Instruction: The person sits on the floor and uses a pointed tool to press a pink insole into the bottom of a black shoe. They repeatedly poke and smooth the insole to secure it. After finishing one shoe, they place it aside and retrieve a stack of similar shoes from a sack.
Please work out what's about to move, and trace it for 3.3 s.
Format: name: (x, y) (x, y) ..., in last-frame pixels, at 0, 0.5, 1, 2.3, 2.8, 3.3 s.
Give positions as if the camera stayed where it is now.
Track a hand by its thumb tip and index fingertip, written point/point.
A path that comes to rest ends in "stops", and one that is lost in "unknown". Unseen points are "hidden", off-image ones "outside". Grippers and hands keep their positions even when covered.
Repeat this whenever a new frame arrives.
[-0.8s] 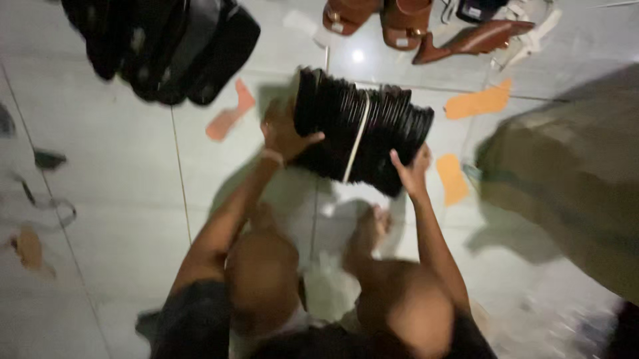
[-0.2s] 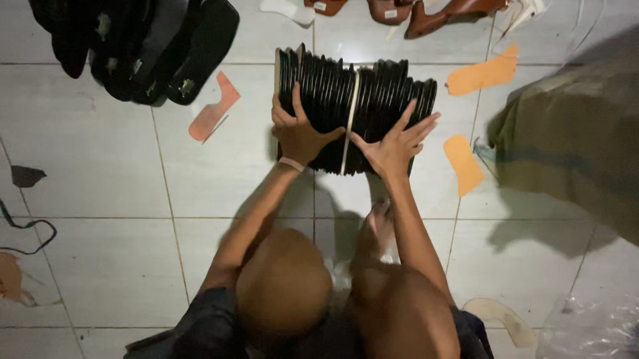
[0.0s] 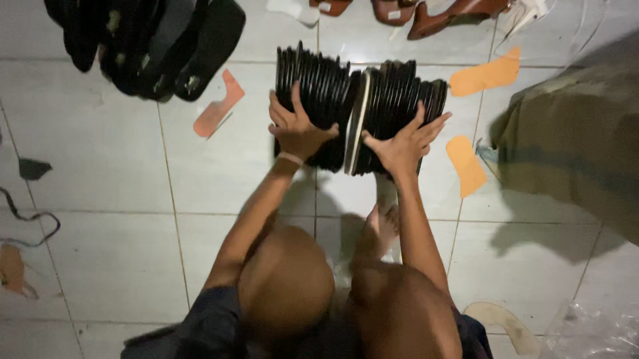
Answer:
stack of black soles: (313, 105) (308, 101) (300, 99) (295, 132) (312, 119) (255, 121)
stack of black soles with tan undersides: (401, 116) (392, 116) (394, 118) (434, 126) stops
cream insole: (359, 122) (350, 123) (344, 127) (399, 194) (430, 260) (430, 260)
left hand: (339, 123)/(293, 77) (343, 122)/(288, 75) (333, 112)/(277, 67) (292, 141)/(297, 112) (302, 128)/(289, 92) (196, 182)/(176, 162)
right hand: (359, 134)/(427, 98) (348, 130)/(411, 85) (353, 130)/(411, 86) (382, 225)/(401, 198) (366, 180)/(387, 154) (297, 150)/(273, 120)

